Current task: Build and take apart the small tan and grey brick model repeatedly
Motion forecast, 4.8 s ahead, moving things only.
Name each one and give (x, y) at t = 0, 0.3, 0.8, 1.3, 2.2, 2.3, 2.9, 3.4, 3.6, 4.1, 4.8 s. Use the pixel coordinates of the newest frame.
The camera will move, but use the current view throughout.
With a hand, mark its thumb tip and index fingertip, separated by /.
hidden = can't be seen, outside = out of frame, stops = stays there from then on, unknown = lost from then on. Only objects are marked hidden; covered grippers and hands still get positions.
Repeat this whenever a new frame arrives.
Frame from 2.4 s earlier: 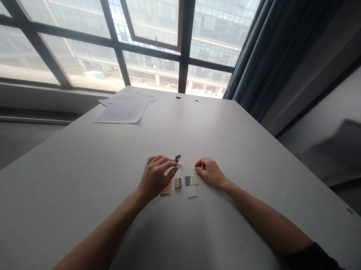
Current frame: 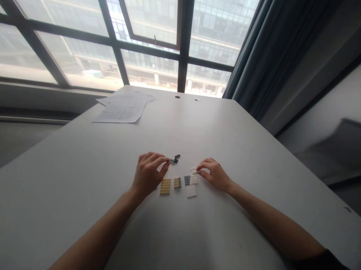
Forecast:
small grey brick: hidden hidden hidden hidden (171, 162) (171, 162) (171, 162) (171, 165) (171, 165) (172, 164) (181, 164)
right hand: (198, 171)/(197, 172) (196, 169)/(195, 170) (196, 173)/(195, 172) (197, 168)/(191, 169) (180, 162)/(175, 158) (177, 163)/(173, 160) (180, 161)/(178, 158) (172, 167)/(174, 166) (173, 167)/(173, 162) (168, 167)/(172, 162) (180, 169)/(180, 165)

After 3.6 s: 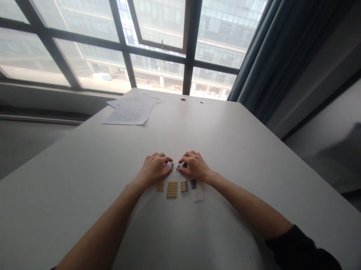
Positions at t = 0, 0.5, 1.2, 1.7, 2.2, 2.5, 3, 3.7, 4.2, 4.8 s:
small grey brick: (172, 166) (171, 166) (179, 164) (186, 172) (188, 173) (190, 174) stops
small grey brick: (178, 167) (179, 166) (188, 167) (193, 172) (193, 173) (192, 174) stops
small dark grey piece: hidden hidden hidden hidden hidden hidden hidden (187, 157) (194, 159) (194, 158)
left hand: (170, 167)/(173, 163) (170, 166)/(172, 165) (179, 166)/(179, 163) (184, 174)/(185, 172) (186, 171)/(188, 172) (187, 172)/(190, 174) (190, 173)/(192, 174) (180, 166)/(183, 162) (182, 162)/(185, 160) (186, 162)/(186, 161)
right hand: (179, 170)/(179, 164) (175, 170)/(178, 165) (187, 172)/(187, 167) (192, 175)/(191, 171) (194, 172)/(193, 171) (194, 173)/(192, 173) (195, 175)/(193, 174) (191, 158)/(183, 157) (196, 155)/(196, 156) (197, 159)/(193, 157)

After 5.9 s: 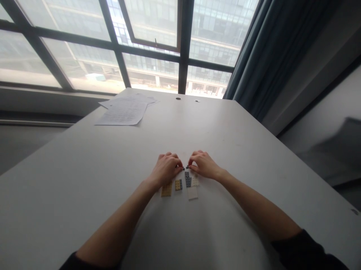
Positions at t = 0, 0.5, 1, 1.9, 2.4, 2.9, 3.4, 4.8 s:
small black bricks: hidden hidden hidden (177, 162) (184, 161) (200, 161) (199, 162) (186, 164)
left hand: (182, 167)/(183, 169) (182, 169)/(183, 170) (183, 169)/(183, 170) (176, 164)/(178, 163) (185, 165)/(182, 162) (157, 162)/(157, 163) (153, 164)/(152, 165) (153, 165)/(152, 166)
right hand: (190, 166)/(189, 167) (190, 168)/(189, 168) (188, 168)/(189, 168) (186, 164)/(186, 162) (187, 163)/(186, 162) (202, 161)/(199, 161) (202, 161)/(201, 161) (210, 170)/(207, 169)

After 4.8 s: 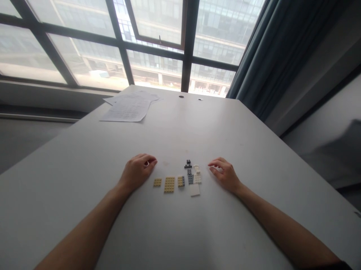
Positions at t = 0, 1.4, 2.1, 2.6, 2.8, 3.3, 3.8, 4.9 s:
tan and grey brick block: (181, 181) (181, 181) (181, 181) (181, 181) (181, 181) (181, 181) (181, 181) (223, 175)
grey and white brick block: (195, 179) (194, 179) (232, 174) stops
flat white square tile: (195, 191) (195, 191) (195, 191) (195, 191) (194, 190) (236, 187) (236, 187) hidden
right hand: (212, 168)/(209, 167) (186, 201)/(189, 184) (229, 186)/(227, 177) (225, 190)/(222, 180) (194, 211)/(194, 189) (235, 200)/(232, 188) (235, 198)/(233, 185) (223, 188)/(221, 177)

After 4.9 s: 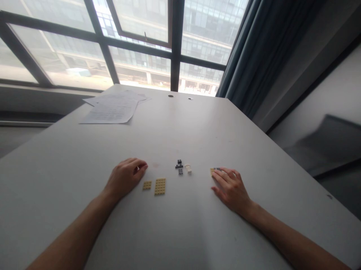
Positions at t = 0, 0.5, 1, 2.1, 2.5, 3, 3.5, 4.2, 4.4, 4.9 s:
small white bricks: (189, 170) (189, 170) (189, 170) (223, 162) stops
small grey brick: (179, 172) (179, 172) (179, 172) (179, 172) (179, 172) (179, 172) (182, 172) (214, 163) stops
small grey brick: (182, 172) (182, 172) (182, 172) (182, 172) (182, 172) (182, 172) (197, 168) (215, 163) stops
right hand: (214, 186)/(212, 175) (214, 186)/(212, 174) (195, 169)/(191, 167) (224, 161)/(221, 160) (224, 162)/(221, 161) (205, 166)/(200, 164) (191, 175)/(181, 176) (219, 165)/(212, 165) (219, 162)/(211, 162) (186, 164)/(178, 163)

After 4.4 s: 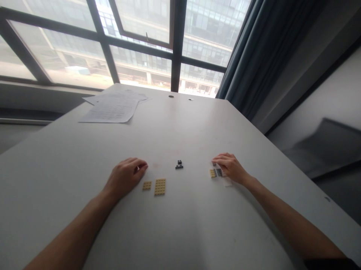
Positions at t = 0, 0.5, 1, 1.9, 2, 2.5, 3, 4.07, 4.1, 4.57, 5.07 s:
small tan brick plate: (147, 185) (147, 185) (147, 185) (147, 185) (147, 185) (147, 185) (147, 187) (196, 174) stops
large tan brick plate: (160, 187) (160, 187) (160, 187) (160, 187) (160, 187) (160, 187) (160, 187) (206, 175) stops
small dark grey piece: (178, 167) (178, 167) (178, 167) (184, 167) (190, 167) (204, 166) stops
small black bricks: (179, 162) (180, 162) (206, 162) stops
left hand: (147, 166)/(146, 167) (146, 167)/(146, 167) (146, 167)/(146, 167) (146, 166)/(146, 168) (147, 166)/(146, 167) (147, 166)/(146, 167) (143, 201)/(151, 182) (202, 200)/(199, 175) (202, 200)/(200, 175) (179, 187)/(177, 162) outside/(126, 184)
right hand: (219, 163)/(211, 163) (186, 165)/(178, 164) (213, 163)/(206, 163) (184, 174)/(183, 173) (191, 175)/(190, 173) (207, 171)/(203, 169) (158, 217)/(161, 188) (201, 196)/(200, 178) (201, 196)/(200, 178) (217, 184)/(213, 171) (258, 202)/(226, 157)

